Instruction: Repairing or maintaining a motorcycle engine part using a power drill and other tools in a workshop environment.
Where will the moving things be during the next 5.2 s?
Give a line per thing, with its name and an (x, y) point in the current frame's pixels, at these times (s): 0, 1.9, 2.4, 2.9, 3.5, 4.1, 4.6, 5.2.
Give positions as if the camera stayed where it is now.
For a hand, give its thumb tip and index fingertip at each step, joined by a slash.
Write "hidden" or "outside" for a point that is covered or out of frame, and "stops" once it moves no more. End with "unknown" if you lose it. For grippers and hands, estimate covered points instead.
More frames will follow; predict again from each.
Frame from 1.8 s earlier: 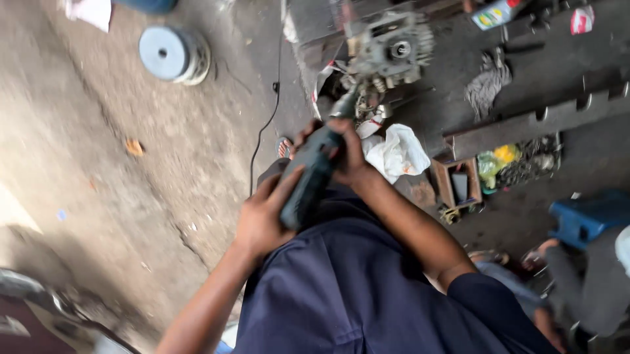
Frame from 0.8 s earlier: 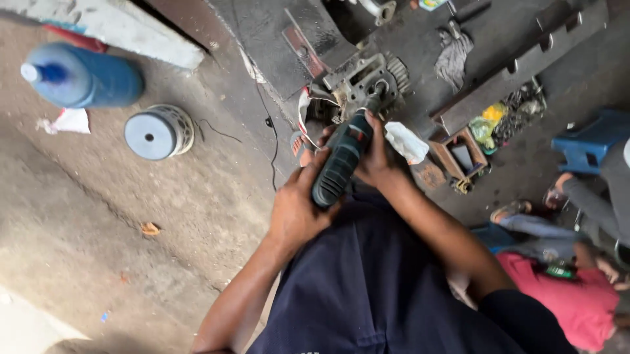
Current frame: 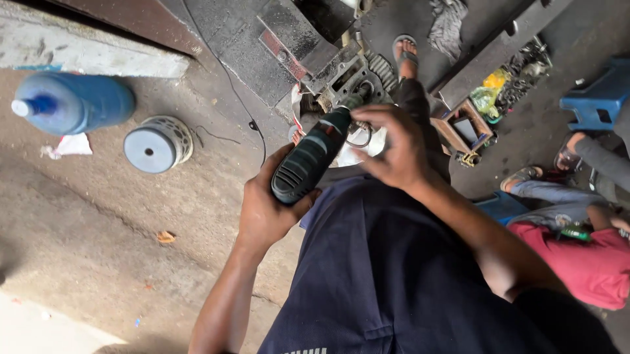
dark teal corded power drill: (313, 152) (352, 102) (335, 114) (340, 136) (302, 248) (289, 229) (294, 217) (303, 202)
slim metal grinding bit: (362, 91) hidden hidden hidden (311, 154) (320, 145) (348, 146) (379, 147)
right hand: (351, 145)/(358, 113) (324, 154)/(321, 128) (332, 141)/(320, 114) (337, 167)/(314, 127) (303, 232)/(285, 228) (297, 217)/(277, 203) (303, 208)/(288, 188) (299, 228)/(308, 169)

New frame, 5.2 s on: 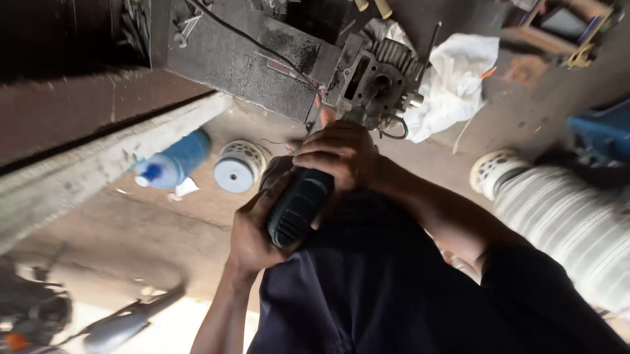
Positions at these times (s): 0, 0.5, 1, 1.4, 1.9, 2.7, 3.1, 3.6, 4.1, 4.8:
dark teal corded power drill: (306, 195) (321, 185) (319, 195) (322, 195) (318, 189) (319, 191) (314, 184) (303, 180) (299, 180) (299, 185)
slim metal grinding bit: (374, 91) (388, 93) (397, 102) (389, 102) (378, 94) (382, 100) (386, 99) (387, 95) (384, 104) (383, 110)
left hand: (304, 226)/(285, 173) (317, 214)/(303, 160) (308, 228)/(301, 172) (318, 226)/(303, 170) (318, 226)/(297, 170) (318, 229)/(301, 171) (313, 224)/(297, 164) (299, 219)/(287, 156) (294, 222)/(285, 159) (290, 223)/(285, 165)
right hand: (312, 224)/(299, 157) (326, 216)/(318, 151) (320, 225)/(315, 158) (325, 220)/(318, 158) (329, 217)/(315, 158) (326, 217)/(314, 157) (321, 213)/(312, 150) (298, 207)/(300, 148) (297, 213)/(302, 150) (297, 212)/(304, 153)

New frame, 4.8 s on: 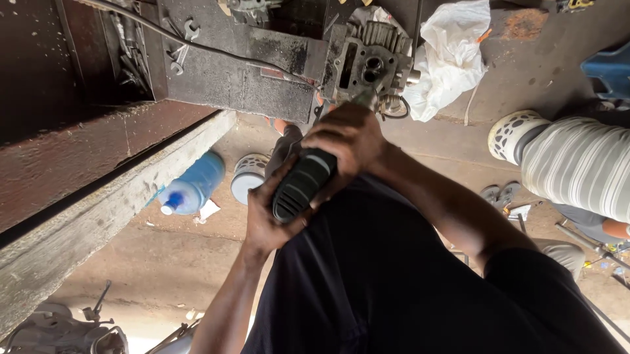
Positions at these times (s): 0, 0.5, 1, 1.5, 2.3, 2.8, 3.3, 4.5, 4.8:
dark teal corded power drill: (310, 175) (307, 178) (311, 180) (316, 171) (310, 169) (314, 173) (323, 171) (329, 160) (328, 161)
slim metal grinding bit: (375, 86) (372, 84) (377, 88) (383, 80) (377, 71) (373, 67) (360, 58) (368, 46) (366, 47)
left hand: (309, 212)/(294, 158) (311, 210)/(292, 160) (310, 215)/(294, 163) (317, 204)/(301, 157) (313, 201)/(296, 155) (318, 205)/(294, 158) (330, 198)/(298, 150) (337, 197)/(304, 141) (337, 198)/(305, 143)
right hand: (313, 200)/(309, 144) (312, 202)/(304, 146) (314, 205)/(308, 150) (316, 194)/(313, 140) (312, 193)/(308, 139) (319, 198)/(309, 142) (328, 196)/(310, 133) (337, 192)/(317, 126) (340, 196)/(318, 130)

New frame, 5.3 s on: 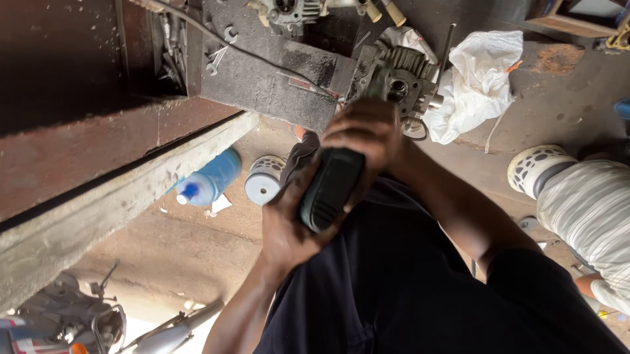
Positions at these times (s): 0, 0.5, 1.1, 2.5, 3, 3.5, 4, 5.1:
dark teal corded power drill: (336, 179) (314, 203) (294, 213) (228, 87) (232, 86) (244, 83) (240, 109) (224, 143)
slim metal grinding bit: (382, 69) hidden hidden outside outside (235, 25) (237, 56) (206, 178)
left hand: (340, 212)/(315, 158) (320, 244)/(297, 194) (306, 254)/(280, 203) (213, 104)/(224, 95) (247, 103)/(207, 93) (259, 47)/(233, 32) (249, 88)/(224, 73) (229, 157)/(202, 142)
right hand: (342, 200)/(327, 137) (331, 216)/(309, 165) (309, 231)/(291, 173) (373, 200)/(382, 196) (424, 197)/(426, 194) (463, 177)/(464, 175) (399, 165)/(402, 162) (247, 74)/(243, 72)

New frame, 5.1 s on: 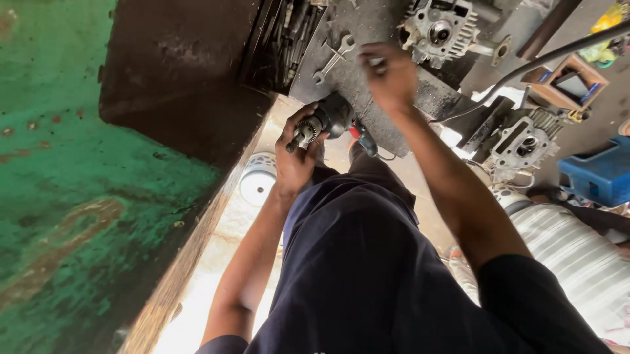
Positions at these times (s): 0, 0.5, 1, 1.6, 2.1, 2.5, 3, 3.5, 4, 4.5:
dark teal corded power drill: (332, 118) (326, 120) (328, 121) (328, 120) (330, 113) (327, 107) (323, 102) (314, 100) (324, 107) (319, 101)
T-shaped steel chuck key: hidden hidden hidden (376, 120) (351, 128) (346, 122) (335, 114) (337, 89) (344, 117) (346, 86)
slim metal grinding bit: (293, 145) (311, 126) (320, 120) (336, 109) (341, 97) (339, 89) (322, 95) (310, 98) (322, 101) (322, 85)
left hand: (326, 133)/(310, 107) (333, 126)/(313, 98) (337, 124)/(319, 94) (338, 121)/(330, 91) (339, 116)/(328, 88) (343, 111)/(318, 83) (339, 110)/(319, 80) (327, 101)/(315, 90) (332, 108)/(325, 84) (336, 108)/(317, 76)

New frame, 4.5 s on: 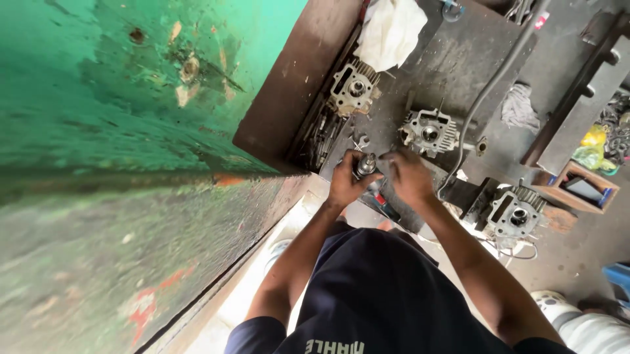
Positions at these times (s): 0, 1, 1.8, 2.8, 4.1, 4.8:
dark teal corded power drill: (367, 172) (365, 174) (359, 165) (383, 156) stops
T-shaped steel chuck key: (386, 162) (383, 107) stops
slim metal grinding bit: (370, 159) (381, 156) hidden (396, 123) stops
grinding bit with pale abrasive tip: hidden hidden hidden (319, 108) (377, 143) (382, 143)
left hand: (380, 176)/(365, 156) (380, 178)/(363, 159) (343, 174)/(338, 155) (314, 131)/(311, 131) (370, 141)/(373, 128) (377, 139)/(380, 129)
right hand: (397, 166)/(386, 161) (373, 161)/(373, 157) (347, 174)/(350, 152) (371, 161)/(378, 147) (372, 158)/(383, 143) (375, 161)/(387, 144)

